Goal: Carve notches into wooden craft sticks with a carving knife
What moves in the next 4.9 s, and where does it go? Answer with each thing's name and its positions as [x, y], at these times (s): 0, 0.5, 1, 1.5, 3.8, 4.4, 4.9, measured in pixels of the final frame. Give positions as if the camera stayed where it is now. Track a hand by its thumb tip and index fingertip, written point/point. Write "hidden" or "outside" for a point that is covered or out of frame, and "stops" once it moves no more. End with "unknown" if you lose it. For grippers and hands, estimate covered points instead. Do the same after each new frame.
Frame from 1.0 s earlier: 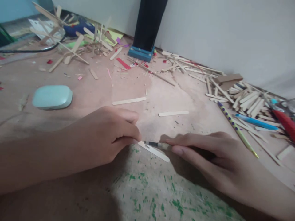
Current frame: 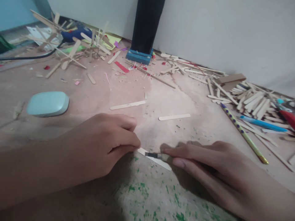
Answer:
notched wooden craft stick: [154, 160] [152, 158] [153, 158] [153, 159] [152, 155] [153, 156] [154, 152]
carving knife: [166, 158] [161, 155] [163, 156] [164, 157] hidden hidden [185, 131]
left hand: [131, 133]/[127, 158] [130, 134]/[134, 155] [131, 136]/[133, 155] [132, 137]/[135, 154] [131, 138]/[133, 153] [133, 138]/[132, 153] [129, 139]/[132, 158]
right hand: [174, 158]/[160, 165] [169, 157]/[152, 159] [172, 158]/[148, 153] [170, 159]/[148, 154] unknown

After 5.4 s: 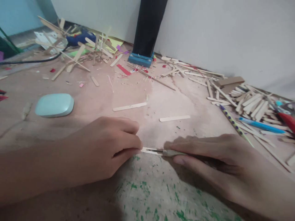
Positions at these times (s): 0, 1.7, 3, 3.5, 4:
left hand: [135, 138]/[131, 157] [134, 137]/[131, 160] [130, 137]/[133, 160] [132, 138]/[134, 162] [133, 136]/[132, 160]

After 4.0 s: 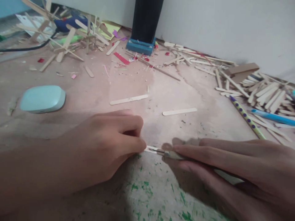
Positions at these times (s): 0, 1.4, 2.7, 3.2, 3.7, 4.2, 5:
left hand: [133, 132]/[133, 157] [138, 132]/[137, 154] [138, 132]/[138, 152] [138, 133]/[140, 151] [138, 132]/[140, 150] [137, 134]/[141, 152] [139, 131]/[140, 151]

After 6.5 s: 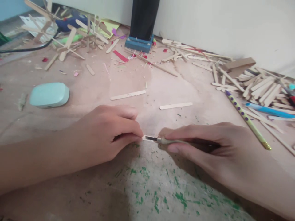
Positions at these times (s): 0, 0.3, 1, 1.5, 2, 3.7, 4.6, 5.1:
notched wooden craft stick: [151, 141] [152, 140] [156, 140] [154, 141] [154, 141] [154, 140] [157, 144] [155, 143]
carving knife: [166, 141] [168, 142] [168, 139] [167, 141] [166, 143] hidden [180, 146] [173, 146]
left hand: [138, 124]/[140, 141] [137, 126]/[139, 142] [136, 125]/[139, 142] [138, 126]/[139, 143] [136, 126]/[138, 142] [139, 124]/[138, 145] [132, 143]/[134, 161] [126, 137]/[132, 158]
right hand: [164, 141]/[157, 142] [166, 145]/[159, 144] [175, 139]/[160, 136] [169, 139]/[157, 138] [174, 140]/[160, 144] unknown

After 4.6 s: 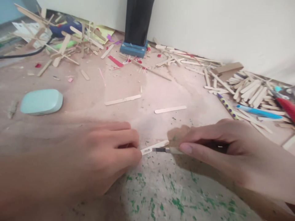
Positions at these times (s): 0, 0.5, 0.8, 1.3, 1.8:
carving knife: [174, 150] [168, 150] stops
left hand: [128, 148]/[129, 166] [121, 142]/[127, 163] [123, 140]/[127, 161] [130, 139]/[131, 161] [126, 139]/[125, 163]
right hand: [169, 146]/[192, 166] [164, 153]/[175, 161] [164, 150]/[176, 161] [167, 146]/[169, 159] [166, 148]/[173, 159]

